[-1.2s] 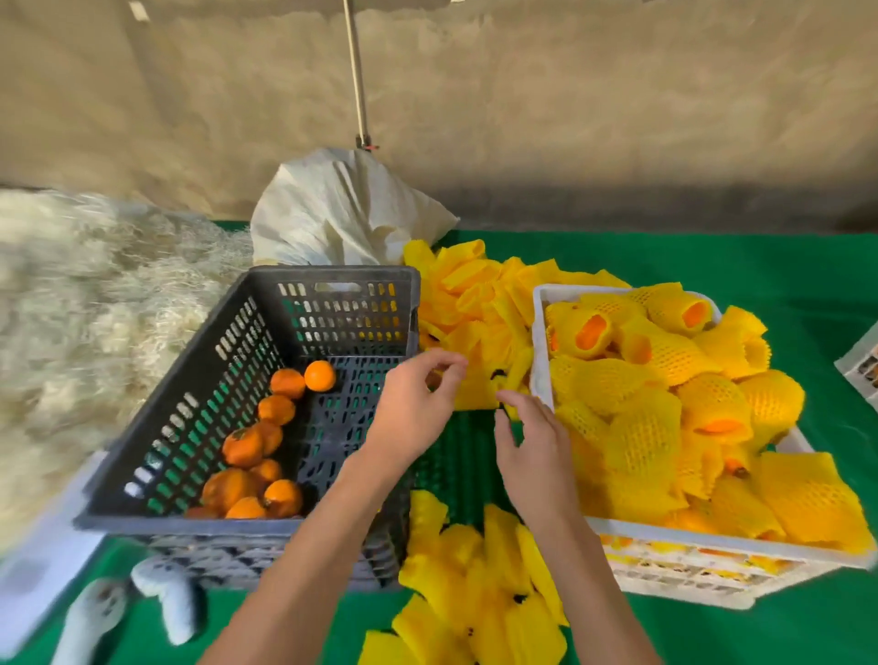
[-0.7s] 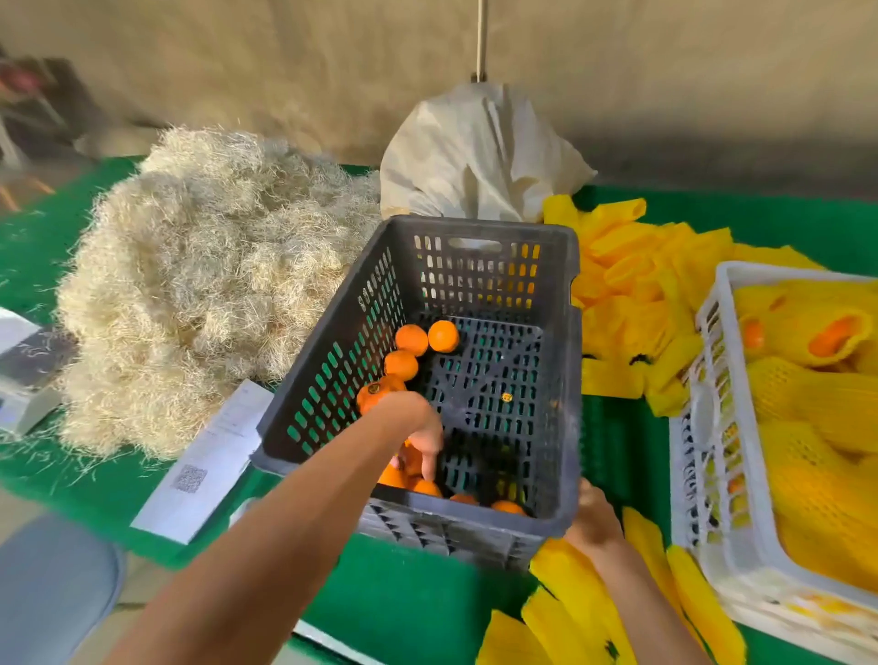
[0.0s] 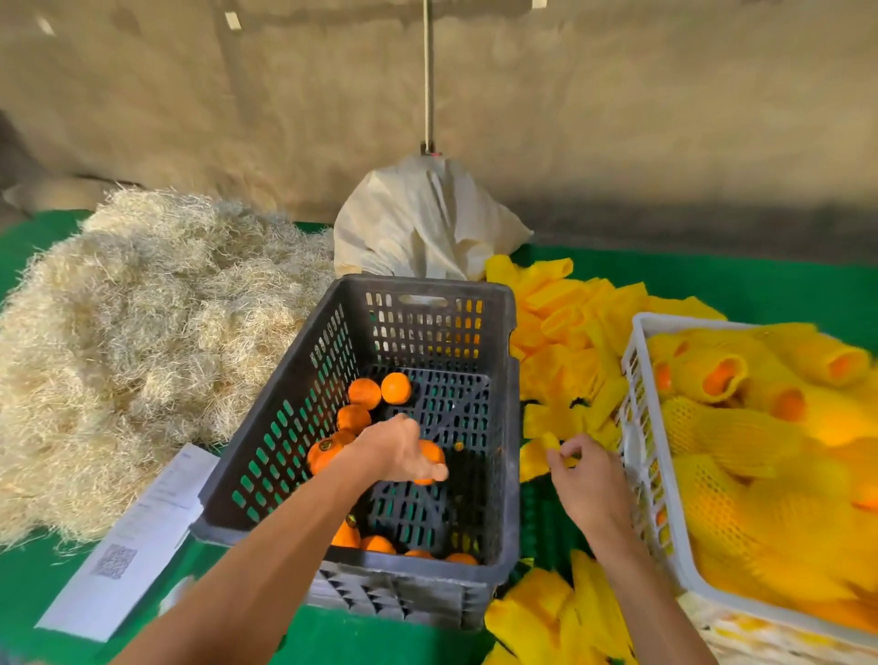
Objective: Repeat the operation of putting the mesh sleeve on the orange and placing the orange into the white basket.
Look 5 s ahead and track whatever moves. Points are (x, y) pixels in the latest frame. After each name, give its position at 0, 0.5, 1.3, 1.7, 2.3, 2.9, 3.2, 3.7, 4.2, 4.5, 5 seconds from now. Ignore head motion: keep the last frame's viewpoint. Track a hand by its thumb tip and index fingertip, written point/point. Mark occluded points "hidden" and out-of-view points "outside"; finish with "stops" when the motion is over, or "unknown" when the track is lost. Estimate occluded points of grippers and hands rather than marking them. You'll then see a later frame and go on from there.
orange: (427, 461) (534, 366) (577, 381) (600, 382) (587, 377) (594, 364) (569, 343) (608, 376) (592, 368) (599, 377) (634, 385)
yellow foam mesh sleeve: (538, 457) (583, 347) (628, 358) (625, 379) (609, 357) (609, 351) (584, 352) (602, 365) (594, 355) (603, 365) (633, 375)
left hand: (446, 469)/(408, 452) (537, 380)/(541, 330) (593, 367)/(604, 363) (608, 351)/(609, 359) (618, 365)/(590, 403) (630, 380)/(619, 362) (606, 356)/(586, 339) (640, 393)/(605, 337) (620, 374)/(584, 338) (634, 395)/(593, 329) (669, 389)/(626, 359)
right hand: (552, 447)/(560, 456) (616, 354)/(610, 369) (621, 367)/(648, 363) (587, 396)/(594, 364) (618, 346)/(624, 345) (621, 375)/(626, 337) (604, 392)/(606, 386) (652, 352)/(626, 377) (640, 366)/(628, 369) (609, 367)/(611, 327) (668, 387)/(658, 358)

